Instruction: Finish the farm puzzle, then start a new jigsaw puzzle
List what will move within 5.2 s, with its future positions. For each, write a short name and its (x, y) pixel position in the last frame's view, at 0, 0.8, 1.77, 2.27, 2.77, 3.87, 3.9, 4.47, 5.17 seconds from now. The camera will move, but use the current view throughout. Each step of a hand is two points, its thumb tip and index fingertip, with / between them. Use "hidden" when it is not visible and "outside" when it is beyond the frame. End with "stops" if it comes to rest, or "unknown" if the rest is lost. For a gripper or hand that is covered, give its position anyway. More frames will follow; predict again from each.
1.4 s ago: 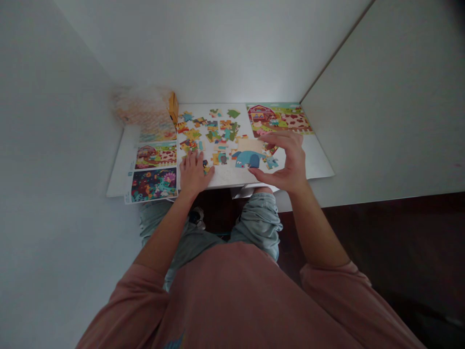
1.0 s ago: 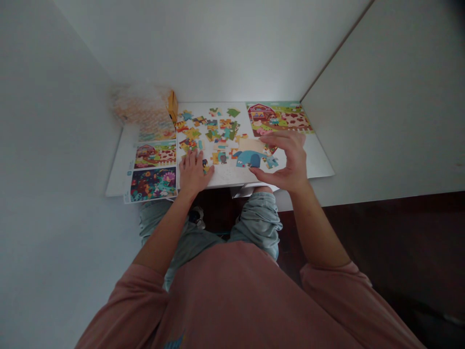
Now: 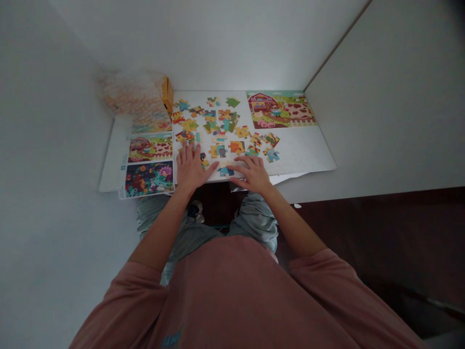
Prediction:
light blue puzzle piece: (272, 155) (272, 156) (283, 158) (288, 159) stops
teal, green and red puzzle piece: (253, 151) (253, 151) (253, 151) (250, 158) (251, 161) (234, 169) stops
orange puzzle piece: (237, 147) (237, 147) (237, 147) (237, 147) (237, 147) (246, 152) (246, 152) (243, 153) (241, 154)
left hand: (216, 164)/(204, 146) (219, 166)/(207, 146) (220, 165)/(208, 146) (222, 168)/(210, 147) (220, 168)/(210, 148) (219, 167)/(215, 149) (218, 167)/(214, 149) (203, 171)/(196, 156) (201, 174)/(196, 162)
right hand: (236, 179)/(232, 167) (273, 163)/(280, 149) (273, 167)/(279, 154) (255, 166)/(261, 154) (257, 166)/(258, 157) (254, 158)/(256, 146) (254, 159)/(256, 147) (242, 171)/(241, 156) (241, 172)/(240, 157)

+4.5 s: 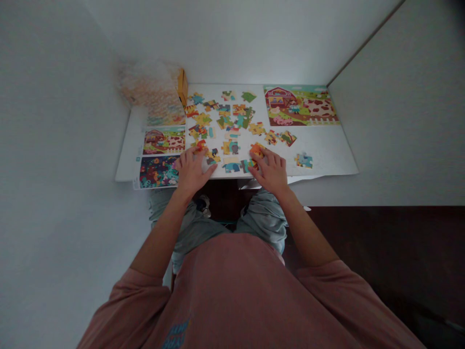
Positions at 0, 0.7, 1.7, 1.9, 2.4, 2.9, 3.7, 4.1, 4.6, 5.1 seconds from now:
orange puzzle piece: (257, 150) (255, 151) (253, 149) (253, 149) (253, 149) (254, 155) (247, 158) stops
yellow and navy puzzle piece: (213, 156) (208, 158) (265, 157) (316, 149) (324, 152) stops
yellow and blue puzzle piece: (230, 147) (230, 147) (230, 147) (230, 147) (230, 147) (230, 147) (231, 149) (273, 135) (312, 138) (312, 137)
left hand: (216, 167)/(210, 151) (214, 169)/(209, 157) (234, 173)/(235, 157) (252, 184)/(258, 167) (243, 187)/(251, 168) (227, 185)/(227, 163) (221, 171)/(213, 151) (225, 170)/(216, 148) (228, 168)/(221, 146) (229, 169)/(223, 146)
right hand: (256, 169)/(256, 153) (254, 170)/(254, 155) (273, 170)/(278, 154) (323, 159)/(330, 149) (308, 158)/(310, 148) (253, 182)/(257, 162) (237, 156)/(238, 145) (280, 143)/(284, 133) (309, 142)/(317, 134) unknown

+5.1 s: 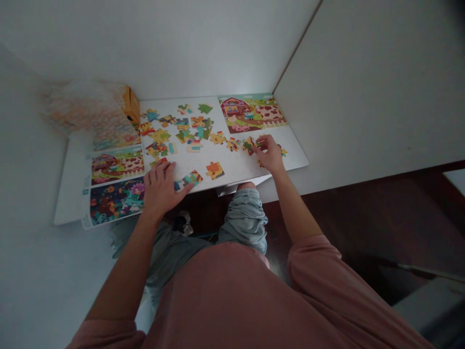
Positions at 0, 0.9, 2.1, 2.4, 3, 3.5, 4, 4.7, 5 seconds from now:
green and brown striped puzzle piece: (243, 152) (234, 169) (225, 169) stops
yellow and pink puzzle piece: (233, 144) (233, 144) (233, 149) (252, 149) stops
yellow patterned puzzle piece: (218, 138) (218, 138) (218, 138) (218, 138) (229, 143) (244, 145) stops
cream, pink and teal puzzle piece: (195, 146) (195, 146) (195, 146) (195, 146) (195, 146) (195, 146) (203, 146) (225, 150) (210, 149)

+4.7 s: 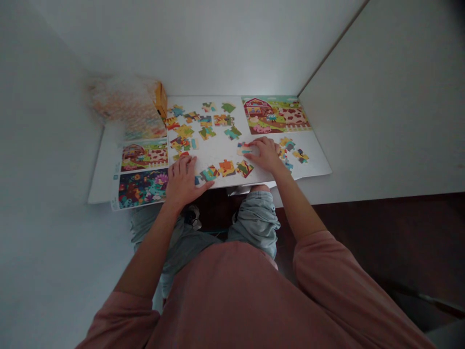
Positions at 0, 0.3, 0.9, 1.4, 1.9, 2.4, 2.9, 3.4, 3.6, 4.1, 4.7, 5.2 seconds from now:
green and brown striped puzzle piece: (245, 168) (245, 168) (245, 168) (245, 168) (245, 168) (245, 168) (245, 168) (242, 165) (241, 160) (219, 159) stops
cream, pink and teal puzzle piece: (244, 149) (230, 147) (223, 143) (214, 159) (212, 157) (212, 157) (212, 157) (212, 157) (212, 157) (212, 157) (212, 157) hidden
red and yellow puzzle piece: (182, 155) (182, 155) (182, 155) (182, 160) (182, 160) (231, 175) (267, 161) stops
yellow, green and maroon puzzle piece: (179, 144) (179, 144) (179, 144) (179, 144) (179, 144) (179, 144) (179, 144) (179, 144) (179, 144) (179, 144) (179, 144) (207, 161)
right hand: (250, 156)/(252, 145) (238, 148)/(239, 140) (229, 141)/(232, 133) (217, 156)/(219, 150) (257, 166)/(256, 159) (239, 183)/(239, 172) (277, 161)/(280, 154) (246, 182)/(244, 168) (239, 178)/(240, 160) (219, 175)/(216, 159) (216, 175)/(220, 154) (222, 173)/(222, 159)

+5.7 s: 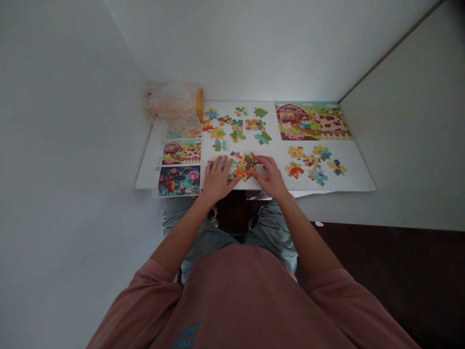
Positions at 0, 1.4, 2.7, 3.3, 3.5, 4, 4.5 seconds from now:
teal and cream puzzle piece: (220, 145) (219, 163) hidden hidden hidden hidden hidden
green and teal puzzle piece: (263, 138) (263, 138) hidden (229, 160) (229, 160) hidden hidden
green and yellow puzzle piece: (238, 136) (238, 136) (238, 136) (236, 135) (235, 135) (218, 150) (218, 150)
left hand: (239, 178)/(238, 161) (218, 158)/(217, 150) (218, 161)/(213, 148) (219, 162)/(212, 149) (219, 162)/(212, 148) (220, 165)/(214, 148) (220, 167)/(213, 148)

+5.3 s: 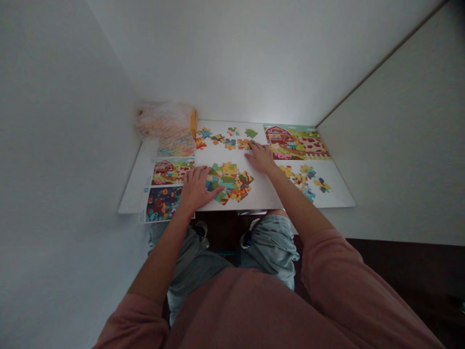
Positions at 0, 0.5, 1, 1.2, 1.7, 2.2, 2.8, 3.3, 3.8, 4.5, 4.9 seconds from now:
olive green puzzle piece: (253, 153) (254, 157) (254, 158) (255, 158) (248, 161) (255, 164) (242, 175) stops
orange patterned puzzle piece: (243, 144) (243, 144) (243, 144) (243, 144) (243, 144) (243, 144) (247, 152) (259, 159) (302, 178) hidden hidden
blue and orange puzzle piece: (230, 143) (230, 143) (230, 143) (230, 143) (230, 143) (230, 143) (230, 143) (230, 143) (230, 143) (230, 145) (239, 150)
right hand: (250, 155)/(252, 144) (259, 172)/(258, 158) (255, 163)/(254, 152) (254, 163)/(259, 153) (258, 170)/(263, 160) (262, 167)/(264, 158) (248, 158)/(255, 150) (266, 164)/(267, 155) (302, 182)/(304, 173) (233, 150)/(237, 139) (251, 150)/(250, 145)

